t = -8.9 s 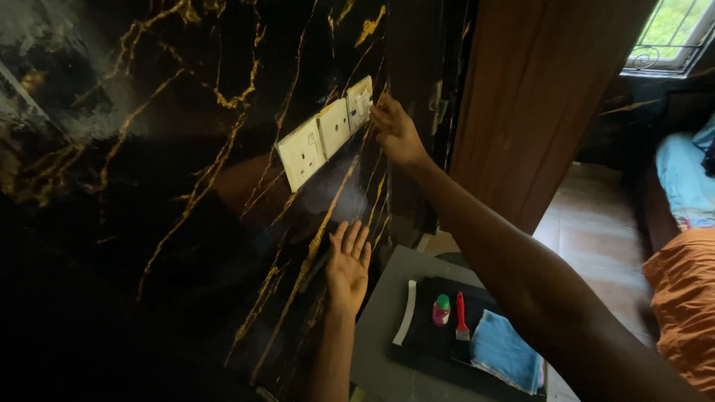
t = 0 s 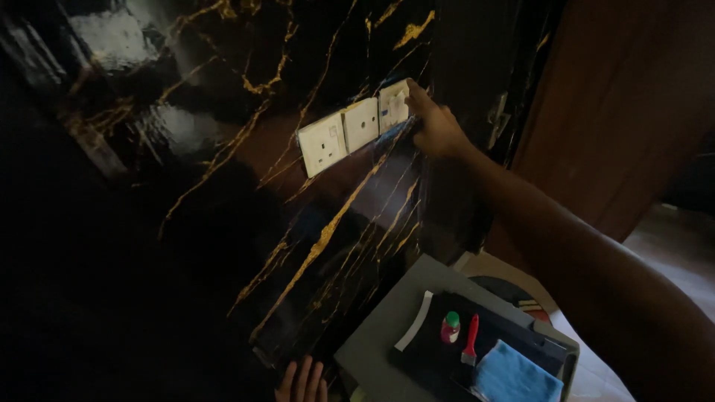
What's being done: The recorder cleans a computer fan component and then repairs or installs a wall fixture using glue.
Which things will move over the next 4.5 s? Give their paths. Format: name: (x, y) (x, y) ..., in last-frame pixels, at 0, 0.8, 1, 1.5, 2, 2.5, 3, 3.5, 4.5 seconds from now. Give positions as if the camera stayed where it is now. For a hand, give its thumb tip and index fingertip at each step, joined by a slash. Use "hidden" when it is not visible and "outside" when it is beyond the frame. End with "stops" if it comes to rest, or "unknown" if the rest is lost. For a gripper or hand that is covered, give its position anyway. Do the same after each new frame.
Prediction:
left hand: (324, 384)/(318, 363) (317, 386)/(317, 370) (320, 386)/(319, 370) (325, 374)/(328, 363) (295, 367)/(314, 343) (345, 364)/(360, 339) (405, 371)/(412, 339) (421, 329)/(415, 317) (419, 321)/(410, 318)
right hand: (423, 137)/(410, 79) (411, 143)/(411, 83) (408, 143)/(411, 84) (396, 125)/(417, 66) (419, 119)/(438, 66) (528, 167)/(550, 102) (622, 253)/(647, 195) (608, 321)/(631, 279) (552, 392)/(577, 399)

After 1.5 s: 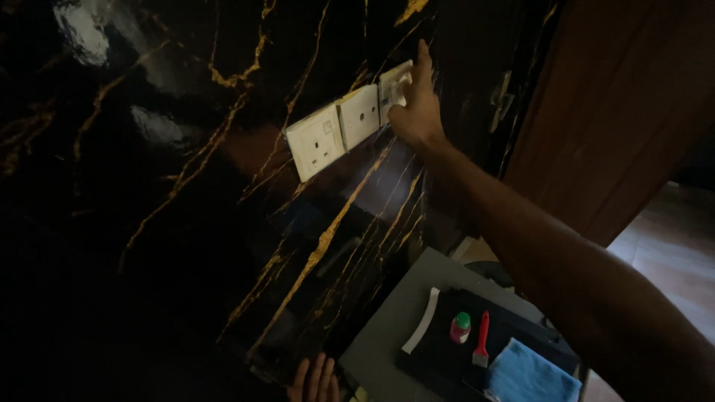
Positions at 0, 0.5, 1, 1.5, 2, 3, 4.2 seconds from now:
left hand: (329, 376)/(333, 366) (298, 376)/(316, 349) (352, 383)/(367, 351) (421, 393)/(425, 351) (432, 335)/(424, 319) (425, 317)/(415, 312) (425, 314)/(421, 325)
right hand: (399, 111)/(423, 41) (424, 103)/(447, 40) (558, 159)/(588, 80) (665, 254)/(700, 188) (637, 323)/(664, 277) (567, 387)/(591, 392) (551, 389)/(552, 396)

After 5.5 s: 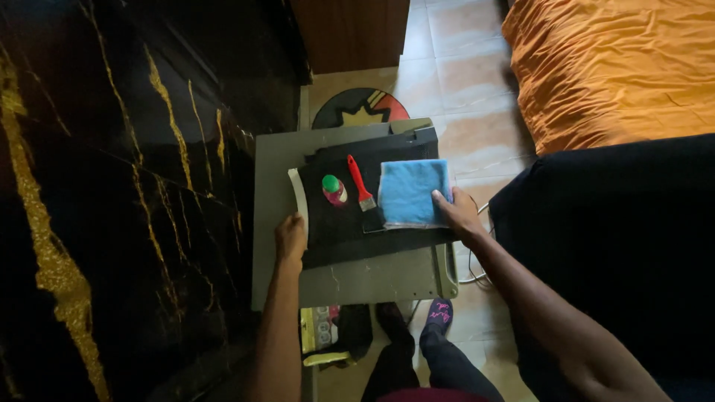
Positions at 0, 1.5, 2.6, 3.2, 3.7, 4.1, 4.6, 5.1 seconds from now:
black panel with white-edged mesh: (371, 199) (375, 211) (382, 207) (435, 218) (553, 258) (641, 285) outside outside
small pink bottle with green cap: (334, 191) (336, 198) (341, 195) (391, 202) (517, 243) (617, 262) outside outside
red-handled paintbrush: (362, 189) (362, 199) (370, 195) (425, 203) (550, 245) (647, 270) outside outside
folded blue cloth: (414, 194) (414, 209) (424, 207) (485, 221) (611, 268) (701, 306) outside outside
left hand: (300, 216)/(305, 223) (299, 191)/(302, 193) (301, 185)/(303, 185) (344, 189)/(348, 188) (457, 215)/(452, 209) (543, 221)/(537, 216) (666, 246)/(654, 241) outside
right hand: (434, 194)/(443, 198) (431, 197)/(430, 199) (447, 172)/(440, 172) (534, 189)/(522, 176) outside/(688, 219) outside outside outside

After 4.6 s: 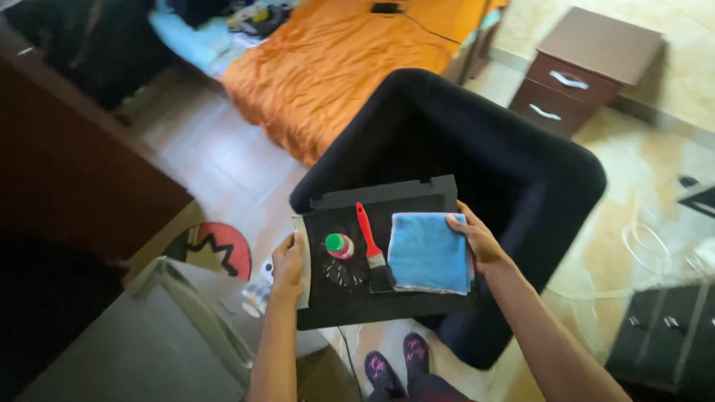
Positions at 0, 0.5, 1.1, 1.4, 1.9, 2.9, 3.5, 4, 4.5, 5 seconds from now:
black panel with white-edged mesh: (385, 254) (457, 275) (571, 309) (649, 317) outside outside outside outside outside outside
small pink bottle with green cap: (340, 246) (415, 247) (529, 266) (601, 274) (687, 283) outside outside outside outside outside
red-handled paintbrush: (371, 242) (447, 259) (562, 288) (639, 296) outside outside outside outside outside outside
folded blue cloth: (429, 252) (506, 295) (627, 345) (714, 359) outside outside outside outside outside outside
left hand: (299, 234)/(303, 231) (379, 219)/(388, 221) (490, 226)/(496, 231) (556, 231)/(560, 235) (636, 235)/(638, 237) (708, 106)/(706, 116) outside outside outside outside
right hand: (447, 217)/(450, 197) (544, 270)/(547, 249) (700, 335)/(694, 313) outside outside outside outside outside outside outside

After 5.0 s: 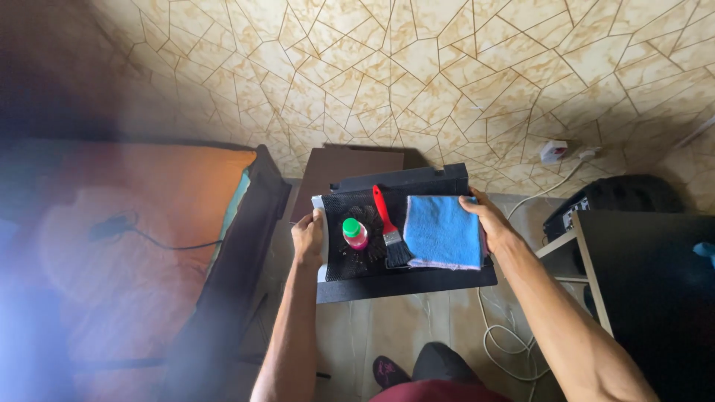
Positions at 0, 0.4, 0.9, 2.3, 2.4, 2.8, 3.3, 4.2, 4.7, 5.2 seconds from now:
black panel with white-edged mesh: (402, 234) (380, 194) (368, 150) (348, 166) (347, 169) (349, 175) (350, 176) (349, 173) (348, 175) (347, 168)
small pink bottle with green cap: (355, 233) (339, 194) (333, 154) (325, 168) (325, 170) (327, 176) (328, 177) (327, 176) (326, 176) (325, 168)
red-handled paintbrush: (388, 224) (368, 185) (358, 144) (344, 163) (343, 165) (345, 172) (346, 173) (344, 171) (342, 172) (342, 166)
folded blue cloth: (444, 232) (416, 191) (399, 149) (370, 172) (369, 174) (370, 180) (369, 181) (367, 178) (366, 181) (364, 172)
left hand: (319, 209)/(325, 213) (308, 173)/(312, 177) (306, 135)/(312, 141) (311, 150)/(314, 154) (312, 152)/(315, 157) (315, 159)/(316, 162) (317, 162)/(317, 164) (316, 160)/(313, 162) (314, 159)/(311, 163) (310, 163)/(306, 165)
right hand: (460, 197)/(456, 186) (430, 159)/(428, 151) (411, 120)/(411, 116) (381, 154)/(384, 151) (380, 157)/(383, 153) (379, 164)/(382, 160) (378, 165)/(382, 161) (375, 163)/(377, 160) (378, 167)/(388, 167) (385, 164)/(394, 162)

